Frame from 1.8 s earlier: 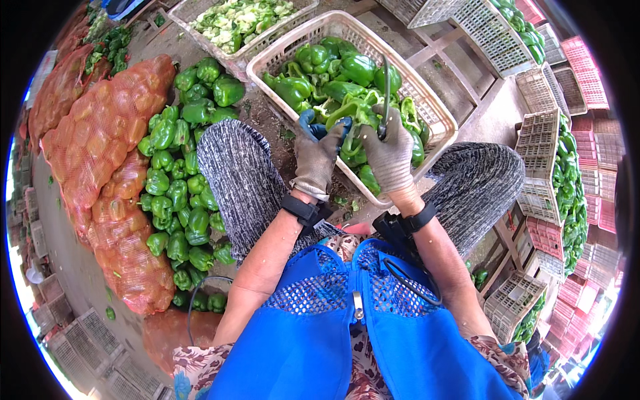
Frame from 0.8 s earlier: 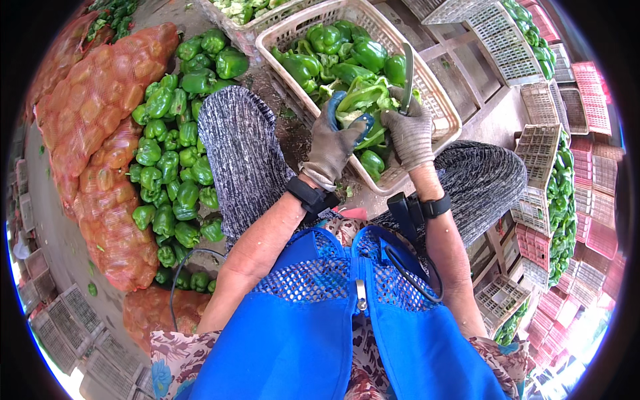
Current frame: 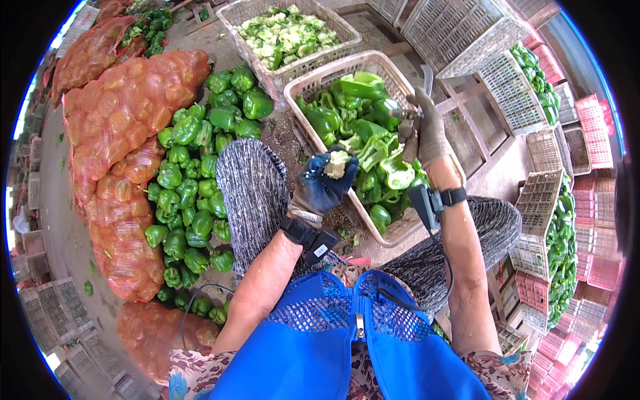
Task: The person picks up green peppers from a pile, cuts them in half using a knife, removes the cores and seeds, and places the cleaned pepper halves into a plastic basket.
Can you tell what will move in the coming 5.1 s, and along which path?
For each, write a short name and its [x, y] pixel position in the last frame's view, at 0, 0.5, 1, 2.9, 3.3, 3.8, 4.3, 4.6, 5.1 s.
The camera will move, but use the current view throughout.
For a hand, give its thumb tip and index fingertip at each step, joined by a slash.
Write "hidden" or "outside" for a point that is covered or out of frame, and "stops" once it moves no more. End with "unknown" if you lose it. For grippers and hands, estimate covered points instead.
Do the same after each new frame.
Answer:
curved knife: [420, 110] [427, 168] [431, 149] [380, 139] [384, 136] [413, 138] [398, 171] [407, 162] [399, 165]
pale pepper core: [337, 164] [353, 147] hidden hidden hidden hidden hidden hidden hidden
green bell pepper: hidden hidden hidden [358, 132] [374, 136] [354, 151] [376, 150] [385, 151] [375, 153]
left hand: [320, 157]/[341, 149] [342, 127]/[356, 138] [209, 49]/[226, 45] [356, 152]/[350, 135] [370, 148]/[358, 130] [341, 153]/[361, 137] [361, 168]/[364, 155] [375, 163]/[361, 143] [379, 165]/[363, 154]
right hand: [418, 95]/[407, 104] [441, 148]/[418, 150] [439, 138]/[416, 136] [383, 165]/[392, 140] [383, 157]/[394, 140] [417, 126]/[411, 146] [391, 167]/[386, 168] [391, 167]/[393, 165] [378, 180]/[389, 172]

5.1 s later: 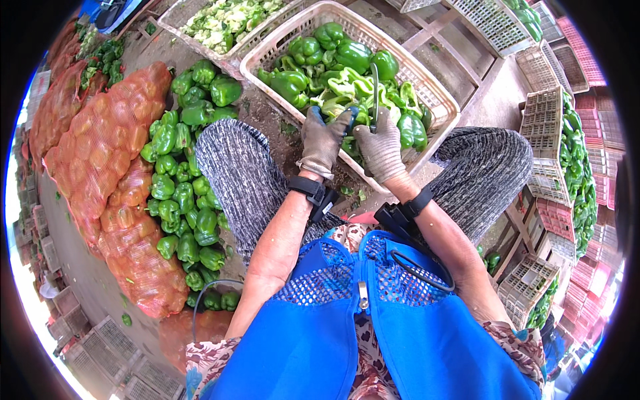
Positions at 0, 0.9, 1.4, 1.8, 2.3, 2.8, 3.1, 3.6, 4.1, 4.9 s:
curved knife: [376, 105] [392, 107] [323, 31] [344, 77] [361, 89] [367, 76] [350, 83] [359, 105] [366, 94] [380, 88]
green bell pepper: [347, 100] [367, 102] [311, 21] hidden hidden hidden hidden hidden hidden hidden
pepper core with green rim: hidden [328, 112] [291, 112] [285, 102] [341, 111] [333, 96] [331, 107] [334, 108] [339, 105] hidden
left hand: [353, 111]/[335, 104] [305, 105]/[329, 98] [269, 110]/[288, 98] [266, 110]/[286, 89] [338, 129]/[342, 81] [318, 101]/[327, 95] [320, 101]/[322, 91] [320, 106]/[320, 89] [315, 96]/[333, 92] [147, 84]/[162, 74]
right hand: [357, 127]/[368, 116] [387, 117]/[384, 112] [335, 57]/[340, 30] [327, 84]/[333, 92] [361, 96]/[352, 106] [346, 102]/[345, 93] [338, 100]/[336, 101] [349, 98]/[348, 105] [353, 108]/[355, 105] [387, 72]/[362, 76]

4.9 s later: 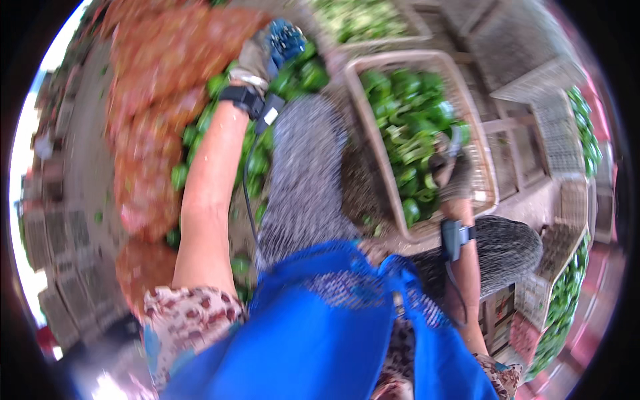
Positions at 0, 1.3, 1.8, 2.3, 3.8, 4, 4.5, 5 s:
curved knife: [452, 152] [382, 140] [393, 140] [428, 134] [442, 174] [466, 167] [472, 152] [465, 211]
green bell pepper: hidden [232, 184] [371, 140] [417, 146] [429, 159] [432, 166] [446, 141] [471, 197]
pale pepper core: hidden hidden hidden hidden hidden hidden [418, 183] [425, 161]
left hand: [267, 24]/[286, 25] [231, 190]/[238, 182] [358, 159]/[373, 150] [418, 161]/[418, 140] [427, 164]/[426, 157] [425, 167]/[426, 161] [414, 175]/[432, 180] [422, 140]/[438, 149]
right hand: [464, 143]/[444, 135] [392, 143]/[374, 143] [400, 174]/[405, 141] [428, 172]/[432, 158] [427, 183]/[444, 173] [435, 181]/[444, 174] [454, 150]/[452, 153] [456, 204]/[446, 207]

